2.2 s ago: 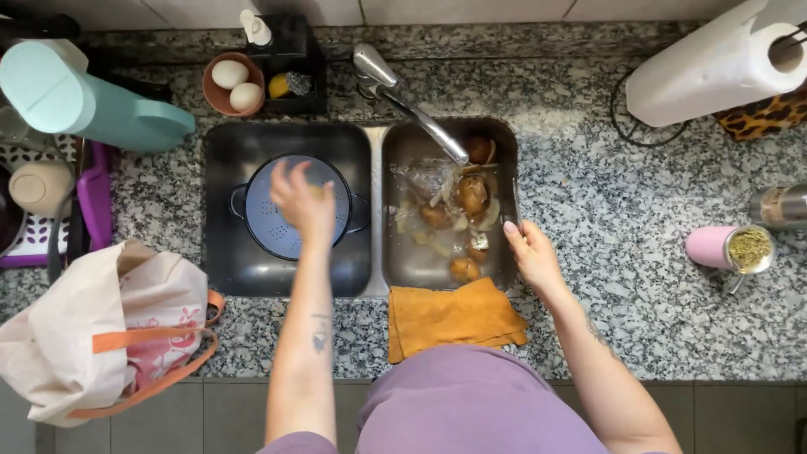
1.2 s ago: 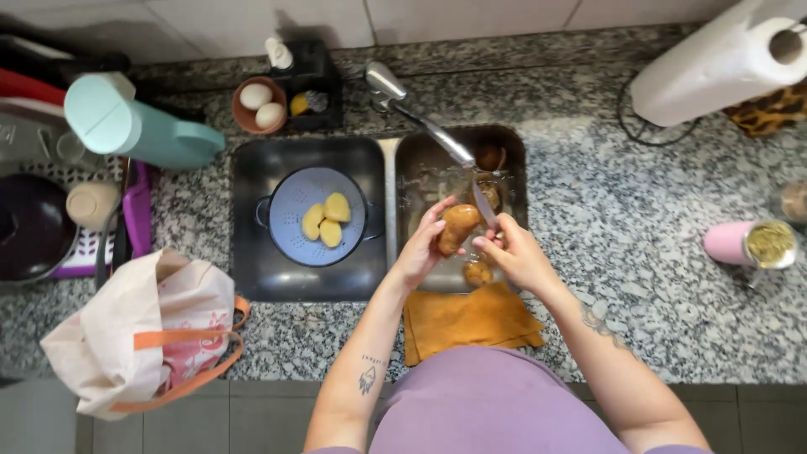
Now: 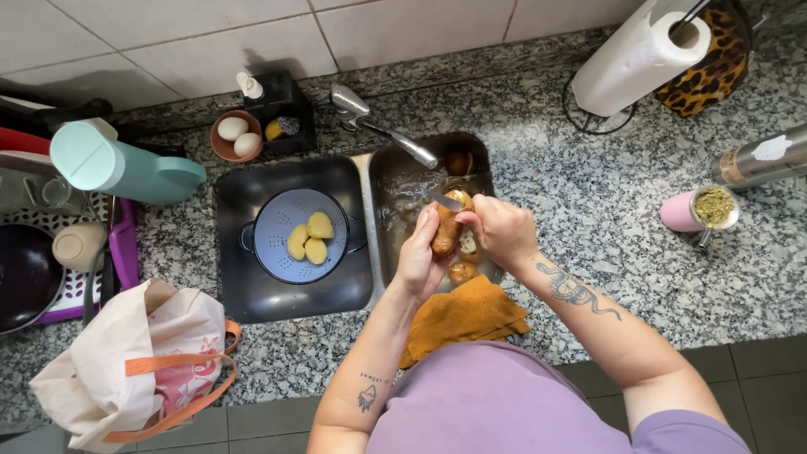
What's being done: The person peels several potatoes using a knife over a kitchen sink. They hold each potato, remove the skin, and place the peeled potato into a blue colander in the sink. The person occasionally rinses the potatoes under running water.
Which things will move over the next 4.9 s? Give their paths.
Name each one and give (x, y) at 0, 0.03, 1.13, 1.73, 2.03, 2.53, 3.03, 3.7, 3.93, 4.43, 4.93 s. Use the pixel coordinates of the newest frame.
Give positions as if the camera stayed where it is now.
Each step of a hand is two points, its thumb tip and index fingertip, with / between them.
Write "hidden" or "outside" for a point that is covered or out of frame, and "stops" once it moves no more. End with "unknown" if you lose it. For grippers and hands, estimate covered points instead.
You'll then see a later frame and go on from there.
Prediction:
small kitchen knife: (450, 202) (450, 202) (439, 206) (451, 187) (454, 184) (474, 169) (460, 195) (451, 194) (451, 197) (446, 206) (437, 212)
long potato: (445, 228) (445, 228) (444, 199) (439, 199) (438, 206) (457, 198) (452, 225) (454, 220) (453, 216) (448, 208) (431, 199)
left hand: (432, 209)/(445, 199) (432, 209)/(445, 198) (428, 204)/(430, 185) (445, 211)/(414, 170) (447, 216)/(413, 193) (418, 212)/(425, 194) (421, 245)/(445, 204) (445, 270)/(441, 188) (450, 269)/(439, 185) (457, 258)/(430, 181) (456, 232)/(399, 187)
right hand: (454, 224)/(481, 218) (454, 224)/(480, 218) (437, 249)/(470, 225) (451, 231)/(480, 211) (447, 235)/(482, 207) (474, 206)/(475, 194) (464, 257)/(486, 224) (448, 288)/(476, 224) (447, 277)/(478, 230) (454, 262)/(480, 237) (454, 229)/(476, 230)

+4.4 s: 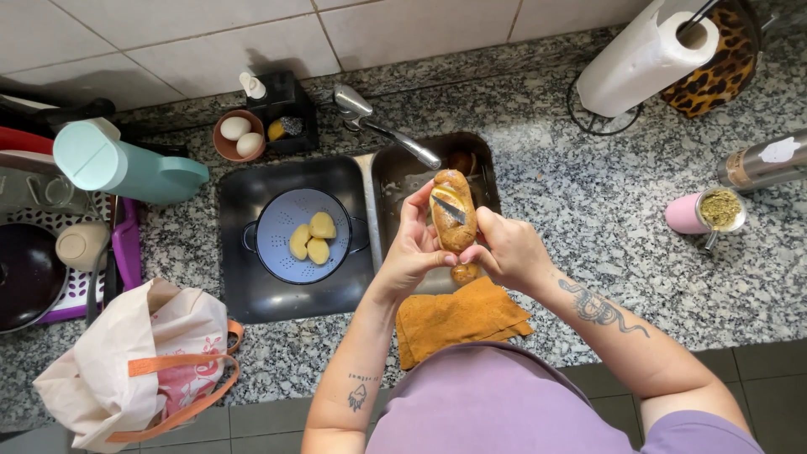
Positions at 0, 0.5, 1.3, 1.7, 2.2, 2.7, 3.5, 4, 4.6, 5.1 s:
small kitchen knife: (450, 209) (441, 215) (434, 199) (432, 199) (419, 212) (408, 239) (427, 199) (420, 213) (410, 239) (427, 198)
long potato: (453, 212) (436, 202) (431, 233) (432, 229) (429, 218) (420, 215) (434, 234) (429, 225) (419, 214) (432, 231)
left hand: (461, 261)/(434, 184) (460, 235)/(403, 190) (408, 204)/(436, 190) (421, 203)/(441, 188) (416, 197)/(433, 181) (400, 205)/(411, 189) (424, 205)/(443, 189) (414, 202)/(430, 189) (397, 200)/(410, 185) (419, 200)/(438, 187)
right hand: (458, 266)/(484, 240) (458, 233)/(480, 233) (424, 282)/(460, 224) (421, 267)/(459, 223) (424, 260)/(455, 234) (428, 252)/(447, 235) (430, 276)/(461, 216) (426, 264)/(458, 231) (427, 253)/(451, 243) (424, 273)/(456, 223)

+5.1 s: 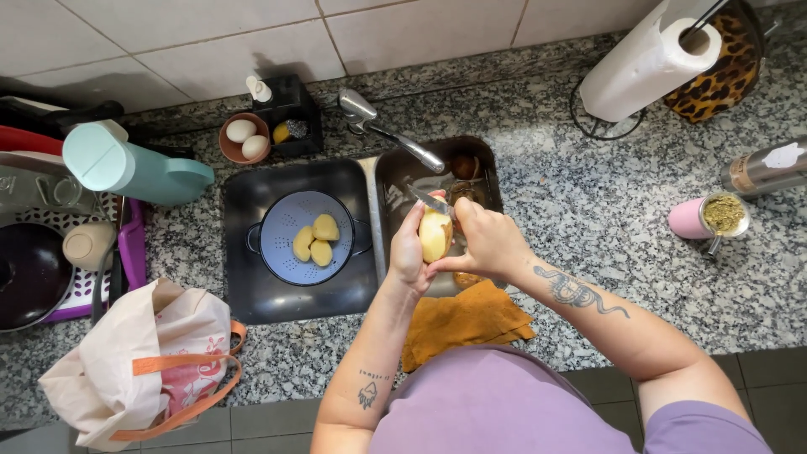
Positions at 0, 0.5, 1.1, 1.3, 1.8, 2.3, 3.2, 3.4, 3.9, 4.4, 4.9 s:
small kitchen knife: (431, 201) (421, 228) (457, 194) (467, 178) (459, 183) (445, 195) (429, 207) (424, 219) (441, 196) (435, 197) (418, 226)
long potato: (435, 233) (428, 219) (441, 210) (452, 215) (452, 212) (434, 225) (436, 220) (432, 217) (433, 230) (440, 235) (431, 225)
left hand: (422, 202)/(442, 190) (410, 199)/(426, 187) (416, 211)/(425, 199) (433, 219)/(440, 202) (441, 222)/(443, 202) (418, 202)/(444, 187) (424, 208)/(434, 185) (417, 203)/(424, 183) (409, 202)/(431, 192) (433, 210)/(444, 194) (415, 204)/(424, 192)
right hand: (427, 275)/(459, 226) (428, 260)/(454, 238) (456, 220)/(472, 215) (450, 234)/(483, 211) (456, 227)/(485, 213) (447, 215)/(462, 225) (429, 261)/(459, 236) (430, 254)/(455, 238) (430, 267)/(457, 228) (434, 275)/(464, 225) (431, 261)/(458, 240)

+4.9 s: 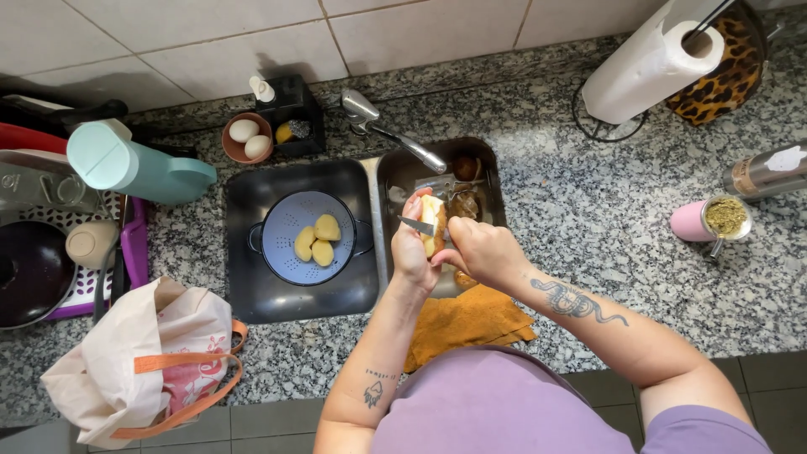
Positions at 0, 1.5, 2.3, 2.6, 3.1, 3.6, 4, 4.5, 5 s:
small kitchen knife: (420, 226) (427, 211) (424, 221) (448, 191) (442, 194) (431, 217) (433, 200) (416, 224) (420, 224)
long potato: (432, 224) (440, 230) (425, 220) (438, 231) (444, 236) (438, 230) (440, 232) (428, 222) (427, 215)
left hand: (416, 204)/(426, 192) (427, 205)/(443, 194) (405, 201)/(419, 192) (425, 199)/(443, 192) (441, 208)/(449, 203) (425, 201)/(442, 195) (425, 206)/(437, 203) (403, 203)/(419, 196) (399, 201)/(414, 198)
right hand: (432, 261)/(459, 240) (438, 269)/(467, 232) (442, 232)/(453, 254) (439, 268)/(463, 225) (437, 273)/(471, 223) (439, 255)/(467, 230) (433, 274)/(467, 227) (431, 257)/(458, 236) (437, 237)/(456, 245)

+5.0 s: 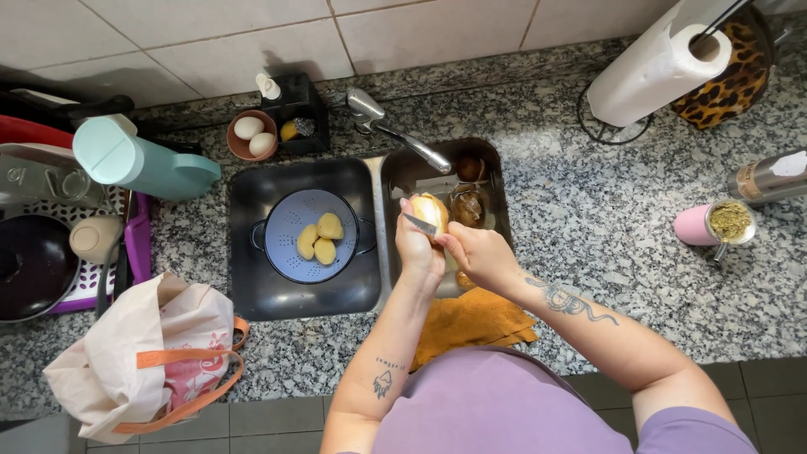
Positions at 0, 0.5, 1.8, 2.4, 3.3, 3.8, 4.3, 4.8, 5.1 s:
small kitchen knife: (422, 224) (459, 195) (428, 228) (445, 201) (442, 209) (477, 201) (473, 226) (481, 236) (506, 246)
long potato: (429, 216) (446, 233) (439, 224) (440, 233) (440, 220) (421, 223) (390, 218) (359, 213) (350, 223)
left hand: (401, 202)/(416, 199) (444, 200)/(461, 198) (418, 205)/(437, 200) (429, 199)/(454, 210) (417, 203)/(443, 202) (407, 196)/(397, 204) (430, 248)/(431, 239) (362, 204)/(349, 201) (359, 212)/(343, 194)
right hand: (439, 238)/(458, 246) (446, 274)/(471, 230) (435, 263)/(463, 243) (432, 279)/(465, 233) (444, 243)/(468, 228) (486, 212)/(479, 236) (471, 235)/(465, 236) (471, 238)/(463, 247) (495, 231)/(487, 237)

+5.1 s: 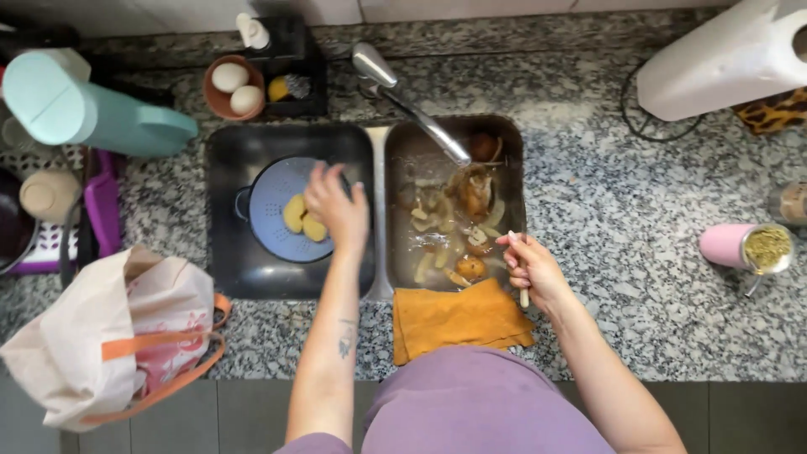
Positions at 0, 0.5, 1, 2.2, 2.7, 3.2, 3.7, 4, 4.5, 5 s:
small kitchen knife: (521, 252) (537, 235) (533, 233) (525, 246) (527, 251) (510, 225) (478, 226) (481, 220) (471, 217) (447, 239)
long potato: (348, 199) (332, 212) stops
large brown potato: (475, 193) (476, 193) (437, 210) (453, 233) (448, 237) (443, 237) (456, 259) (466, 264) (471, 251) (459, 232)
left hand: (358, 189)/(341, 169) (479, 205)/(485, 179) (441, 231)/(444, 194) (452, 253)/(467, 241) (453, 256)/(466, 245) (439, 210)/(441, 203) (445, 217)/(461, 213) (453, 220)/(468, 217) (460, 209)/(476, 203) (437, 196)/(452, 191)
right hand: (511, 235)/(500, 239) (520, 241)/(513, 244) (517, 233)/(509, 237) (508, 240)/(506, 247) (509, 243)/(505, 249) (497, 247)/(498, 252) (448, 292)/(494, 256) (450, 296)/(504, 256) (462, 280)/(507, 255) (463, 263)/(494, 263)

